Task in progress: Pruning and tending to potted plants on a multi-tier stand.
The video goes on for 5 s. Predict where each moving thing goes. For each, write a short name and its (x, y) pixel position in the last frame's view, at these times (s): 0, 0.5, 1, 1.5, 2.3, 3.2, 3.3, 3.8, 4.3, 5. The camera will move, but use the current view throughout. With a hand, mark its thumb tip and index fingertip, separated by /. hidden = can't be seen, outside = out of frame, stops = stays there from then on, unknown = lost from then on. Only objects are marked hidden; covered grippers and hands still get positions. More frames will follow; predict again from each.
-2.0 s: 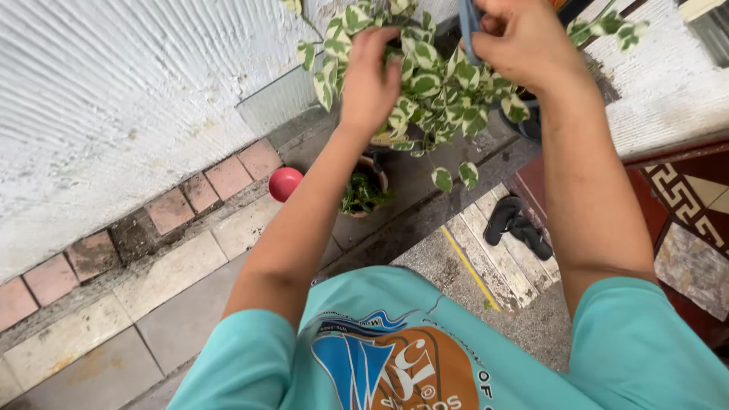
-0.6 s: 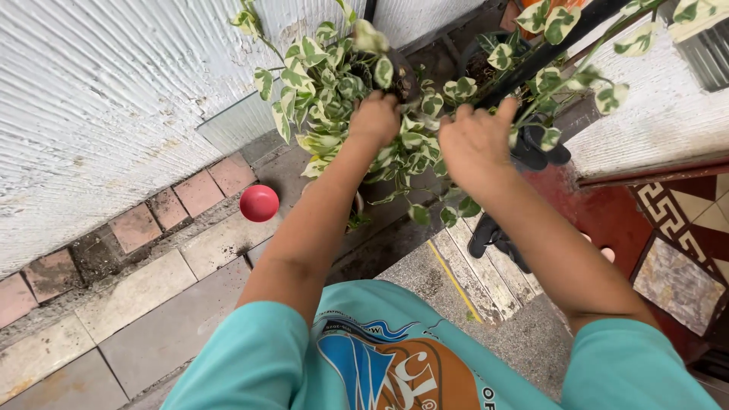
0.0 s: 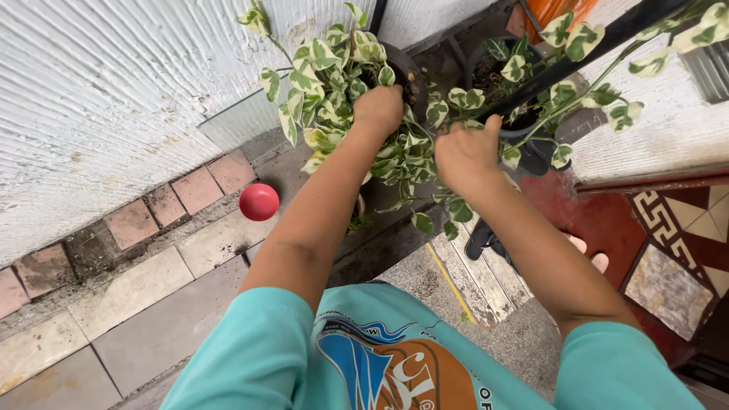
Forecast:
blue-handled scissors: (434, 136) (439, 141) (445, 109) (455, 77) (406, 83) (432, 121) (433, 119) (450, 81) (423, 116) (386, 141)
left hand: (391, 106)/(398, 101) (395, 90)/(402, 85) (396, 49)/(394, 59) (395, 173)/(408, 158) (379, 138)/(364, 108) (323, 147)/(333, 133) (316, 140)/(323, 129) (407, 148)/(407, 113) (388, 180)/(387, 134) (398, 93)/(408, 83)
right hand: (456, 162)/(453, 157) (458, 171)/(455, 148) (454, 145)/(459, 108) (463, 119)/(474, 69) (422, 108)/(423, 71) (453, 145)/(447, 130) (456, 148)/(448, 127) (442, 104)/(455, 74) (429, 138)/(429, 107) (404, 148)/(389, 130)

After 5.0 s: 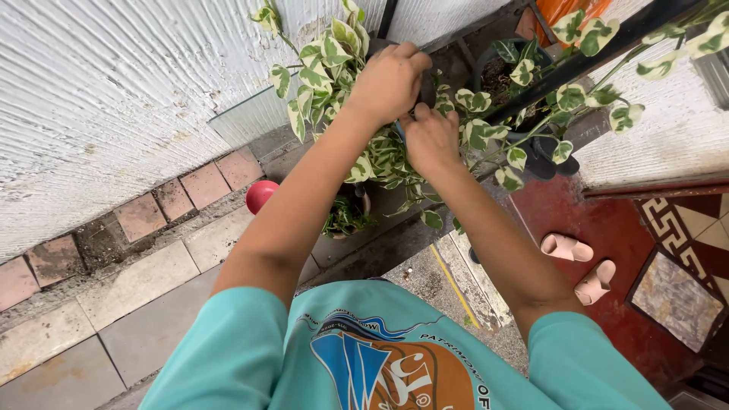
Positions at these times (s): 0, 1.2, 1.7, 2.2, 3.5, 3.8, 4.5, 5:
blue-handled scissors: (400, 128) (408, 120) (423, 80) (541, 243) (413, 106) (419, 128) (445, 90) (412, 112)
left hand: (415, 77)/(424, 69) (368, 117)/(364, 109) (370, 119)/(372, 103) (361, 127)/(372, 111) (347, 174)/(356, 143) (329, 159)/(300, 123) (416, 103)/(394, 81) (420, 139)/(398, 105)
right hand: (418, 135)/(403, 116) (424, 117)/(412, 102) (429, 104)/(432, 72) (552, 261)/(534, 217) (434, 113)/(435, 110) (439, 135)/(436, 131) (451, 124)/(457, 80) (426, 134)/(420, 94)

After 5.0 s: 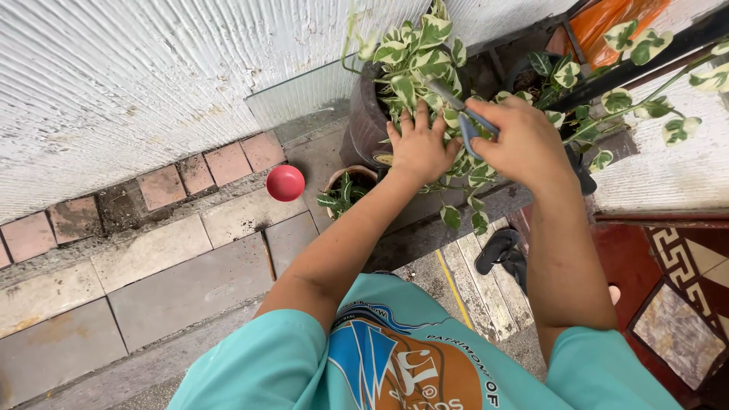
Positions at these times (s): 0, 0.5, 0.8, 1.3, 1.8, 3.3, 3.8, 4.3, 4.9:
blue-handled scissors: (464, 113) (424, 79) (428, 76) (422, 79) (403, 76) (410, 84) (438, 54) (560, 76) (493, 143)
left hand: (460, 142)/(441, 105) (442, 152)/(435, 121) (394, 94)/(365, 66) (440, 118)/(418, 81) (430, 132)/(417, 108) (341, 56)/(338, 65) (213, 127)/(215, 125) (317, 140)/(322, 128) (396, 76)/(409, 56)
right hand: (474, 137)/(475, 96) (441, 97)/(430, 72) (442, 97)/(436, 65) (444, 107)/(433, 65) (415, 95)/(411, 71) (419, 108)/(417, 73) (446, 92)/(439, 49) (540, 118)/(547, 63) (499, 170)/(496, 131)

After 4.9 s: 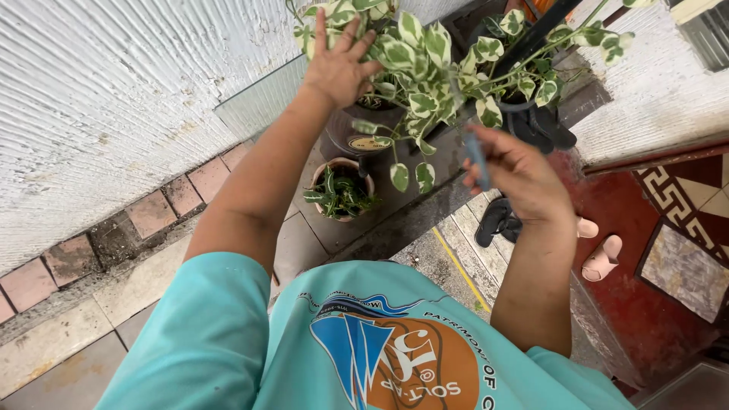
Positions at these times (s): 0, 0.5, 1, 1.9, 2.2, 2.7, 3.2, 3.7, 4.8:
blue-handled scissors: (470, 139) (357, 124) (438, 32) (457, 98) (465, 172) (539, 156) (568, 156) (651, 142) (591, 170)
long variegated pothos vine: (587, 23) (587, 23) (587, 23) (587, 23) (587, 23) (587, 23) (627, 43) (715, 53) outside
left hand: (370, 88)/(380, 68) (348, 72)/(355, 61) (398, 171)/(403, 165) (330, 70)/(335, 53) (383, 105)/(397, 86) (393, 124)/(421, 88) (376, 90)/(370, 65) (396, 87)/(381, 63) (709, 44)/(720, 34)
right hand: (481, 165)/(472, 128) (372, 162)/(359, 116) (430, 57)/(450, 10) (448, 132)/(452, 98) (476, 164)/(445, 154) (531, 149)/(526, 146) (563, 136)/(552, 128) (618, 130)/(648, 116) (552, 169)/(563, 152)

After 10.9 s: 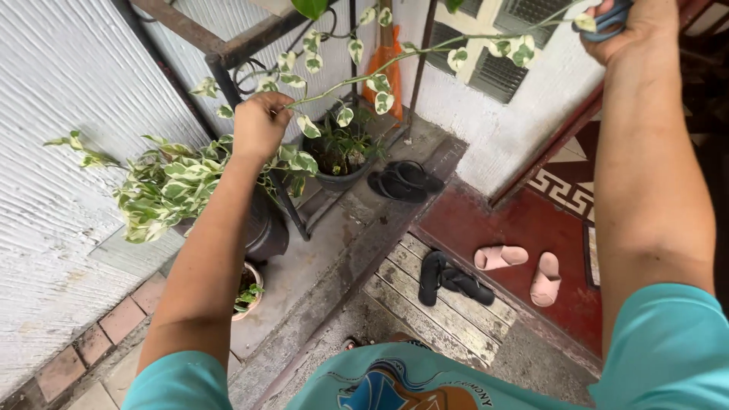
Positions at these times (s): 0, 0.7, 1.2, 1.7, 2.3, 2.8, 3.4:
blue-handled scissors: (606, 20) outside outside outside outside outside outside
long variegated pothos vine: (410, 55) (378, 15) outside (379, 10) (372, 12) (348, 13) (336, 8)
left hand: (291, 116)/(292, 104) (272, 91)/(267, 86) (277, 74)/(279, 67) (279, 77)/(281, 66) (272, 76)/(274, 67) (265, 81)/(265, 75) (266, 93)/(267, 80)

